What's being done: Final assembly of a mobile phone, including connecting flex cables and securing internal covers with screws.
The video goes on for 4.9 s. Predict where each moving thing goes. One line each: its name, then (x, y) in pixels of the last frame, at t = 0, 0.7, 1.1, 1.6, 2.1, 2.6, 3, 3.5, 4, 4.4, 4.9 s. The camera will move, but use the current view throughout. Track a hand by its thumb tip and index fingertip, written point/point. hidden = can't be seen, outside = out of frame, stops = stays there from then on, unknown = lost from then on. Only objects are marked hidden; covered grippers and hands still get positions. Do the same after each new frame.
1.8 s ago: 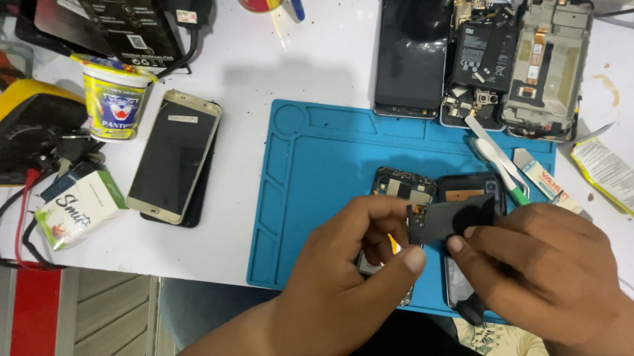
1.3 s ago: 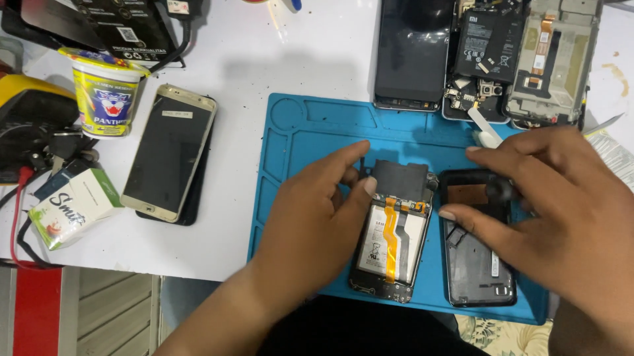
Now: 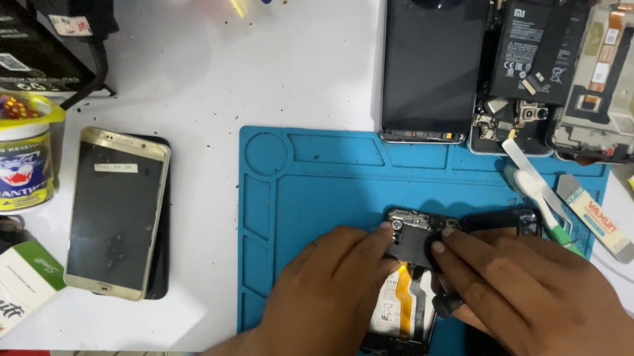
black plastic motherboard cover: (416, 237) (417, 236) (418, 236) (415, 234) (415, 231) (415, 231) (416, 231) (418, 231) (424, 230) (428, 232) (440, 241)
opened Samsung phone with orange flex cable: (408, 285) (409, 282) (410, 282) (410, 282) (409, 280) (407, 286) (408, 289) (410, 290) (415, 286) (419, 291) (429, 306)
black and yellow screwdriver: (446, 303) (446, 313) (447, 299) (436, 278) (438, 272) (438, 269) (440, 263) (456, 256) (492, 249) (483, 247) (519, 245)
left hand: (393, 263)/(388, 230) (395, 262)/(388, 242) (397, 261)/(390, 232) (398, 259)/(395, 230) (395, 253)/(391, 234) (391, 248)/(396, 237) (390, 250)/(394, 238) (392, 242)/(391, 200) (417, 251)/(398, 196) (419, 253)/(403, 196) (415, 254)/(411, 220)
right hand: (446, 315)/(436, 247) (453, 312)/(436, 260) (450, 308)/(440, 250) (442, 286)/(436, 237) (446, 286)/(434, 233) (446, 278)/(435, 234) (457, 268)/(436, 233) (470, 259)/(446, 230) (467, 259)/(483, 240) (456, 263)/(483, 247) (474, 248)/(519, 244)

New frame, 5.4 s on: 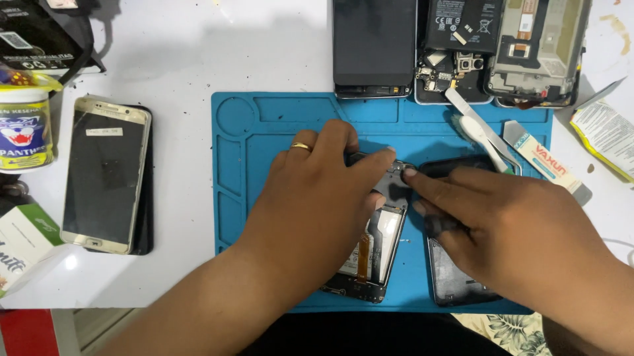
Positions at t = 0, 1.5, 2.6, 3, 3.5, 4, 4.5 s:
black plastic motherboard cover: (394, 183) (387, 191) (407, 171) (426, 152) (436, 177) (435, 180) (380, 119)
opened Samsung phone with orange flex cable: (371, 229) (376, 238) (397, 218) (415, 210) (414, 227) (417, 234) (380, 185)
black and yellow screwdriver: (439, 223) (474, 229) (498, 210) (540, 180) (549, 176) (547, 172) (536, 161)
left hand: (369, 201)/(383, 156) (384, 181)/(403, 164) (426, 175)/(428, 163) (429, 162)/(446, 141) (440, 193)/(422, 205) (444, 197)/(434, 197) (388, 129)/(393, 132)
right hand: (445, 222)/(414, 176) (424, 229)/(422, 166) (450, 201)/(462, 217) (475, 180)/(477, 199) (490, 173)/(490, 209) (491, 162)/(481, 199) (484, 161)/(487, 140)

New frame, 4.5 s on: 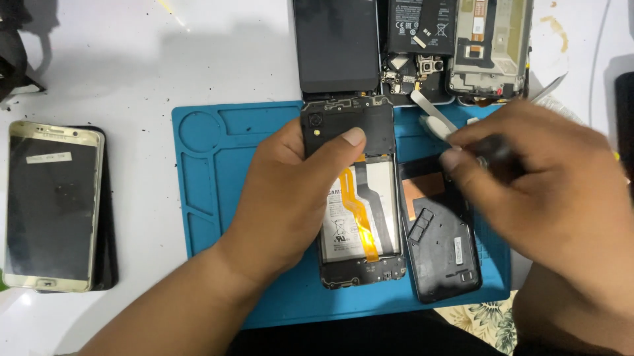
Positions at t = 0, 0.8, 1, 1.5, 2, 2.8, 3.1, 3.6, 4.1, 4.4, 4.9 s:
black plastic motherboard cover: (348, 126) (260, 77) (242, 69) (253, 77) (256, 79) (263, 81) (342, 126) (367, 158) (368, 161) (369, 160) (353, 157)
opened Samsung phone with orange flex cable: (355, 192) (287, 154) (272, 146) (276, 144) (278, 141) (283, 142) (340, 181) (356, 215) (356, 217) (356, 218) (344, 217)
black and yellow screwdriver: (497, 156) (445, 147) (452, 147) (529, 170) (435, 207) (466, 203) (520, 205) (520, 186) (513, 182) (511, 181) (482, 206)
black phone back cover with copper patch: (439, 229) (389, 198) (390, 192) (400, 170) stops
left hand: (357, 136)/(362, 138) (268, 88)/(274, 96) (249, 78)/(259, 89) (262, 83)/(268, 87) (268, 87)/(275, 84) (275, 90)/(281, 93) (345, 143)/(355, 132) (371, 165)/(376, 172) (373, 168)/(377, 174) (373, 169)/(380, 171) (358, 163)/(361, 170)
right hand: (451, 159)/(451, 139) (439, 155)/(459, 156) (448, 152)/(476, 162) (544, 164)/(508, 148) (420, 209)/(425, 185) (485, 183)/(462, 178) (568, 208)/(542, 176) (566, 205)/(540, 161) (572, 174)/(538, 156) (576, 155)/(536, 155) (490, 224)/(479, 187)

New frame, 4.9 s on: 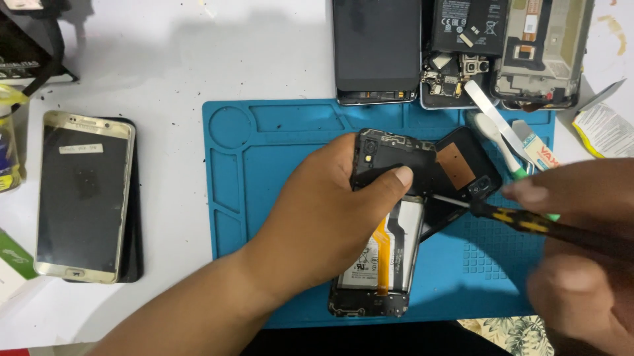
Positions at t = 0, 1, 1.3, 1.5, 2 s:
black and yellow screwdriver: (535, 223) (533, 201) (531, 215) (532, 210) (531, 208)
right hand: (545, 244)/(531, 202) (537, 209)/(499, 167) (529, 232)/(520, 177) (528, 216)/(498, 176) (521, 210)/(505, 176)

